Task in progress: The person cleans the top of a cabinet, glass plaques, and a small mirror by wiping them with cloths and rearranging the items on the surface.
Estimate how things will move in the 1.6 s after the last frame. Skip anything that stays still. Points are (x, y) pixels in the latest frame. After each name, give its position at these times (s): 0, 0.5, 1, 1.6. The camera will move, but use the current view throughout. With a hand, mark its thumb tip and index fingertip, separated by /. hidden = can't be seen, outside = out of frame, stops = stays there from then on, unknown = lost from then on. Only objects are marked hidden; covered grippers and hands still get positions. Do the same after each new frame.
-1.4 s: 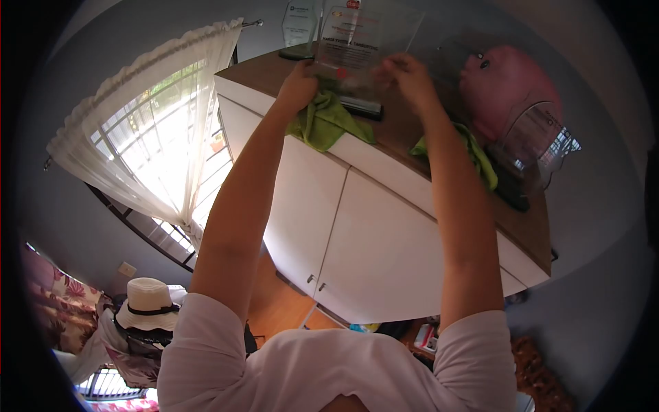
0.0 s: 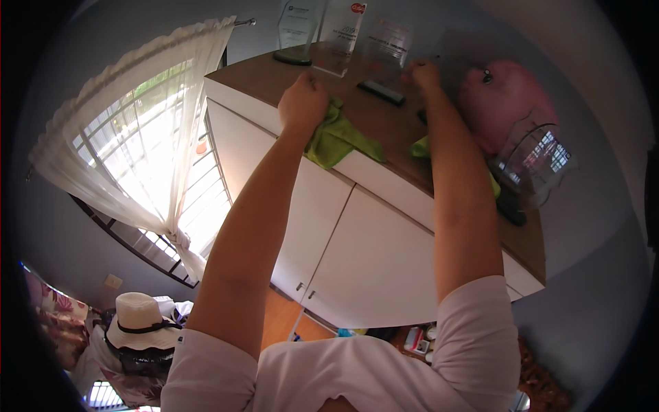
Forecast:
wide glass plaque with black base: (391, 60) (391, 52) (392, 43) (389, 52)
green cleaning cloth: (337, 137) (337, 137) (352, 96) (386, 125)
left hand: (316, 82)/(311, 79) (314, 80)/(307, 76) (323, 57)/(326, 60) (378, 133)/(385, 119)
right hand: (411, 63)/(408, 62) (369, 71)/(394, 58) (389, 75)/(387, 62) (400, 53)/(397, 57)

